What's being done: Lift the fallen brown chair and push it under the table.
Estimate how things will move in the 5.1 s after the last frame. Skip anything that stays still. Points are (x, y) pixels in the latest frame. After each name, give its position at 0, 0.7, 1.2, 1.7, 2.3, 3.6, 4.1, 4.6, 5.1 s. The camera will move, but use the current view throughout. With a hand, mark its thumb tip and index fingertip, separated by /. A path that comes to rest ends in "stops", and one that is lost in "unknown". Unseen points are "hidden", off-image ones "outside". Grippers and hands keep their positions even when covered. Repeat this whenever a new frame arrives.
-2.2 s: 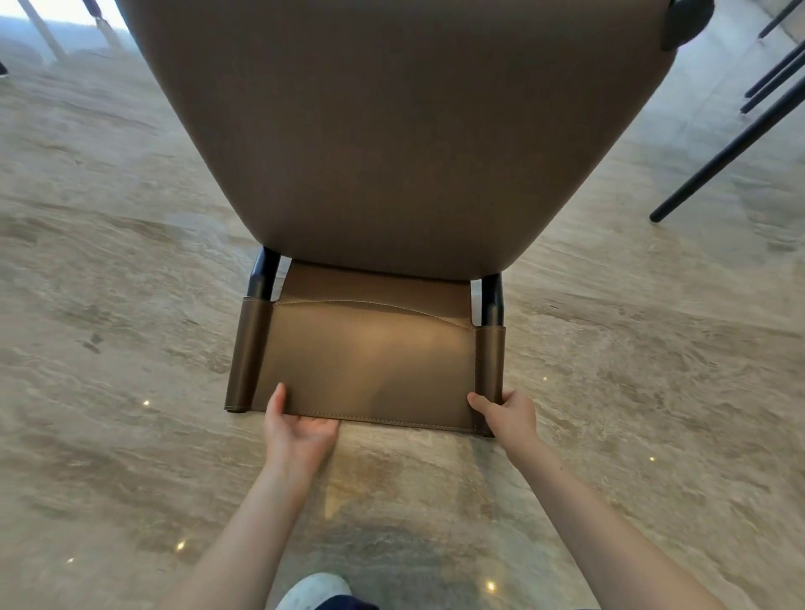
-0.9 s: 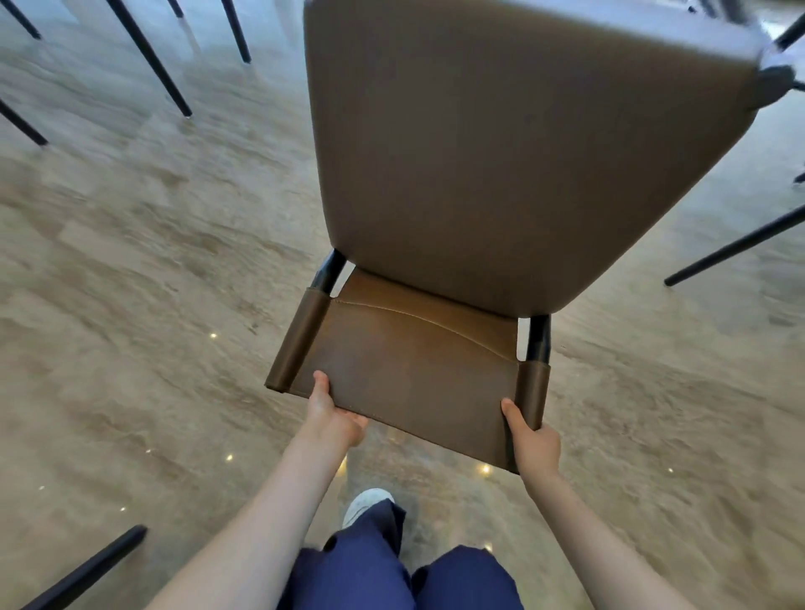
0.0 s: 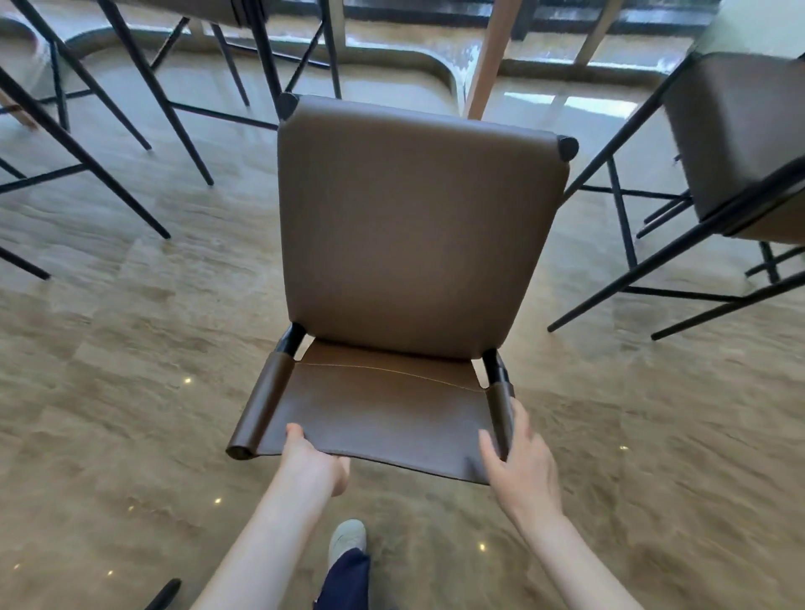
brown leather bar chair: (405, 277) (429, 159) (450, 52) outside outside outside outside outside outside
left hand: (302, 408)/(320, 418) (326, 244)/(335, 250) (356, 85)/(345, 99) outside/(366, 7) outside outside outside outside outside
right hand: (482, 434)/(510, 402) (528, 304)/(496, 265) (556, 133)/(529, 136) (568, 37)/(530, 53) outside/(536, 10) outside outside outside outside

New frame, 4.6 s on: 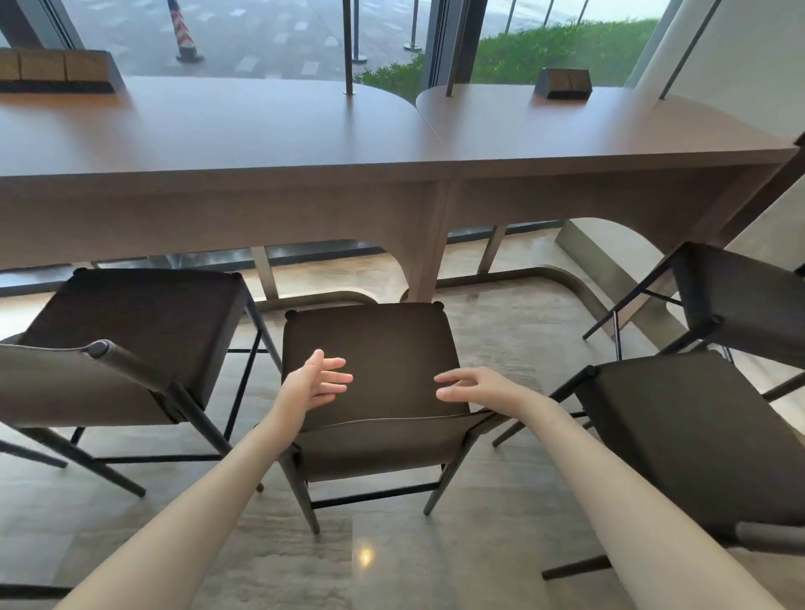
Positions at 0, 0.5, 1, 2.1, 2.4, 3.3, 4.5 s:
left hand: (320, 352)/(347, 366) (405, 326)/(430, 335) (762, 507)/(762, 535) outside outside outside outside
right hand: (435, 391)/(431, 380) (568, 382)/(525, 374) outside outside outside outside outside

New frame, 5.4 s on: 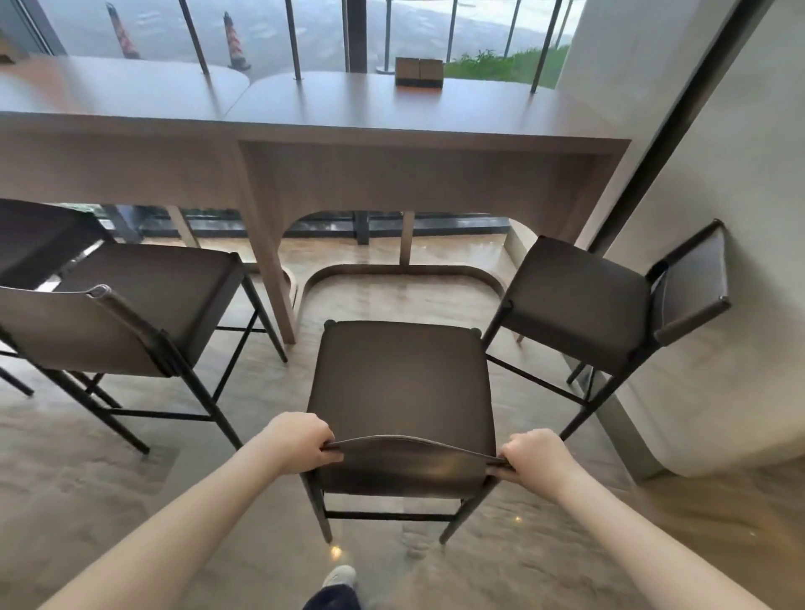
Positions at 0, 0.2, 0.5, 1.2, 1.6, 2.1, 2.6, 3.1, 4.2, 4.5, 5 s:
brown leather bar chair: (402, 421) (402, 421) (401, 409) (403, 377) (419, 370) (416, 366) (386, 355) (385, 358) (362, 340) stops
left hand: (344, 450)/(325, 452) (345, 443)/(320, 446) (346, 433)/(323, 439) (383, 401)/(366, 413) (413, 389)/(407, 399) (407, 361)/(396, 369) (328, 321)/(308, 322) (317, 320)/(298, 322) (424, 227)/(446, 235) (546, 240)/(563, 252) (673, 252)/(686, 261)
right hand: (491, 480)/(519, 472) (492, 462)/(529, 469) (490, 435)/(524, 440) (498, 367)/(514, 354) (531, 351)/(538, 346) (520, 345)/(522, 338) (453, 337)/(469, 335) (440, 339)/(455, 340) (533, 269)/(506, 262) (666, 295)/(635, 284) (802, 293)/(759, 282)

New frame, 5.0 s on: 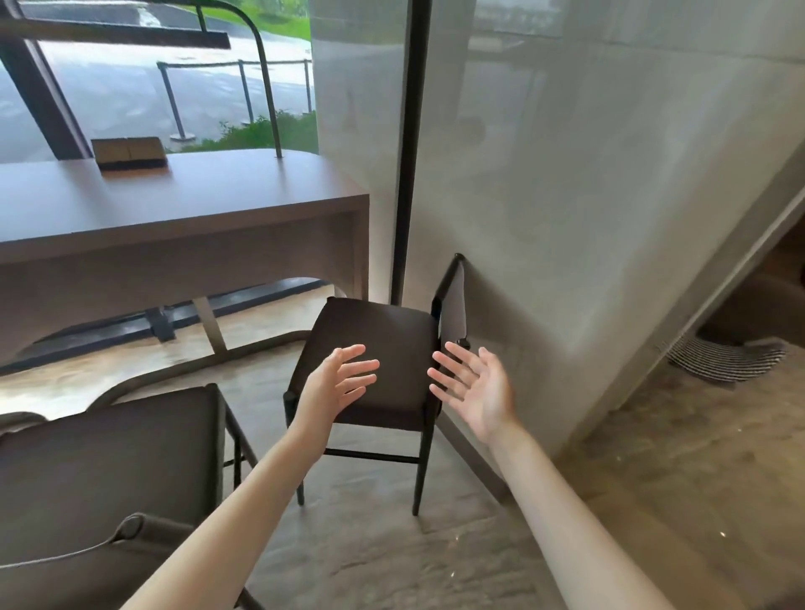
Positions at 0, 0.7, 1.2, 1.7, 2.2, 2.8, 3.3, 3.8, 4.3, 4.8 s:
brown leather bar chair: (384, 362) (384, 362) (386, 349) (388, 351) (390, 352) (377, 358) (368, 359) (353, 353) (337, 353) (326, 351)
left hand: (342, 349)/(367, 349) (445, 289)/(447, 284) (476, 333)/(462, 332) (462, 340)/(459, 336) (453, 344)/(456, 342) (427, 345)/(418, 353) (397, 352)/(385, 358) (361, 355)/(351, 358) (323, 355)/(314, 357) (302, 355)/(297, 356)
right hand: (477, 352)/(446, 348) (491, 294)/(464, 282) (469, 306)/(453, 312) (459, 306)/(453, 310) (460, 310)/(461, 310) (439, 321)/(441, 319) (421, 329)/(424, 330) (394, 338)/(397, 340) (364, 340)/(368, 342) (343, 338)/(350, 339)

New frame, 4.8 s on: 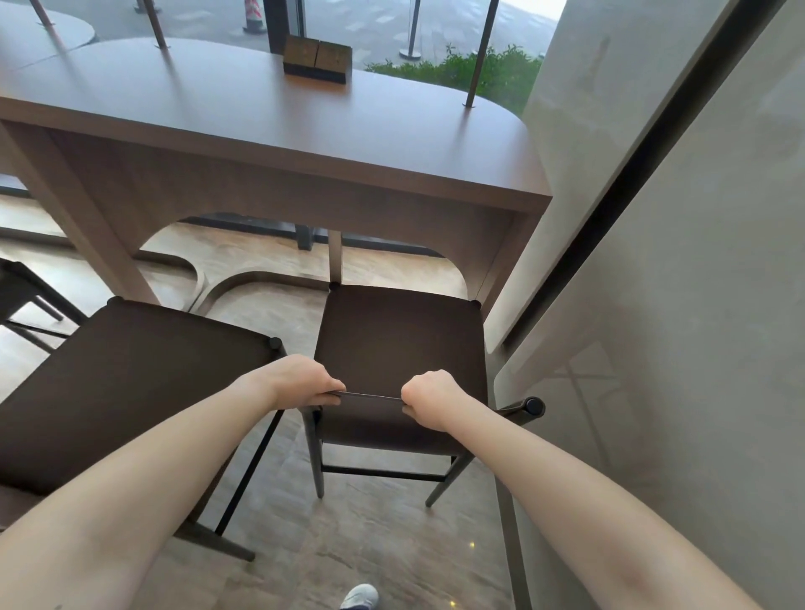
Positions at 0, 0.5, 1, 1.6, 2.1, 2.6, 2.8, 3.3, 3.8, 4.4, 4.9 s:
brown leather bar chair: (396, 371) (395, 375) (401, 374) (408, 361) stops
left hand: (343, 394)/(342, 385) (340, 396)/(324, 393) (357, 395)/(331, 390) (379, 374)/(353, 370) (380, 366)/(354, 361) (393, 364)/(367, 370) (405, 334)/(418, 352) (249, 326)/(295, 316) outside outside outside
right hand: (407, 394)/(417, 396) (434, 407)/(436, 409) (505, 413)/(519, 411) (514, 388)/(529, 387) (511, 381)/(526, 382) (479, 390)/(496, 375) (457, 348)/(439, 347) (418, 311)/(381, 314) (9, 533)/outside outside outside

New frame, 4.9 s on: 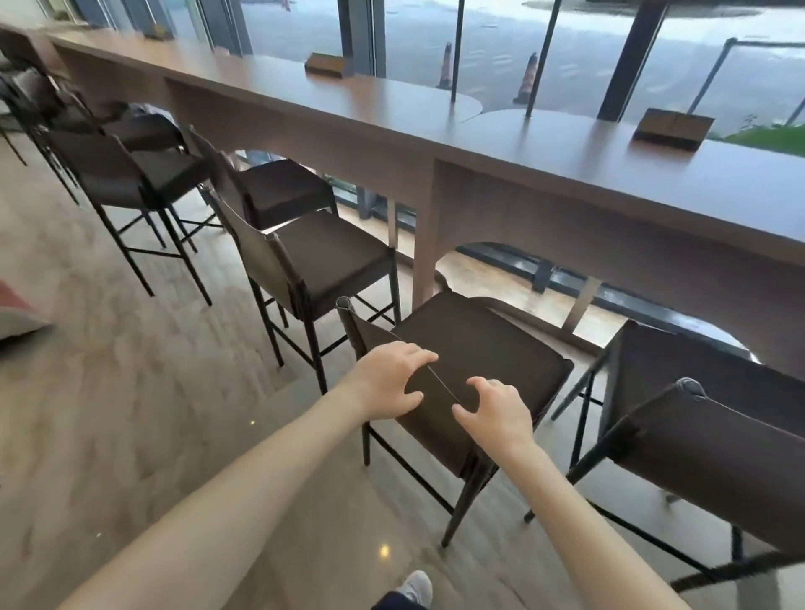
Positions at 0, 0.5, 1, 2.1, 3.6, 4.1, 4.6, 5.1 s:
brown leather bar chair: (459, 377) (449, 375) (467, 364) (483, 359) (491, 358) (484, 341) (480, 331) (477, 335)
left hand: (420, 391)/(433, 352) (452, 400)/(452, 396) (504, 387)/(487, 384) (555, 367)/(555, 374) (438, 326)/(427, 324) (418, 298)/(411, 297) (408, 286)/(402, 286) (434, 294)/(418, 287)
right hand: (456, 402)/(469, 381) (480, 424)/(477, 427) (514, 390)/(529, 397) (581, 382)/(602, 387) (463, 332)/(477, 341) (443, 304)/(454, 314) (434, 292)/(444, 302) (478, 314)/(483, 321)

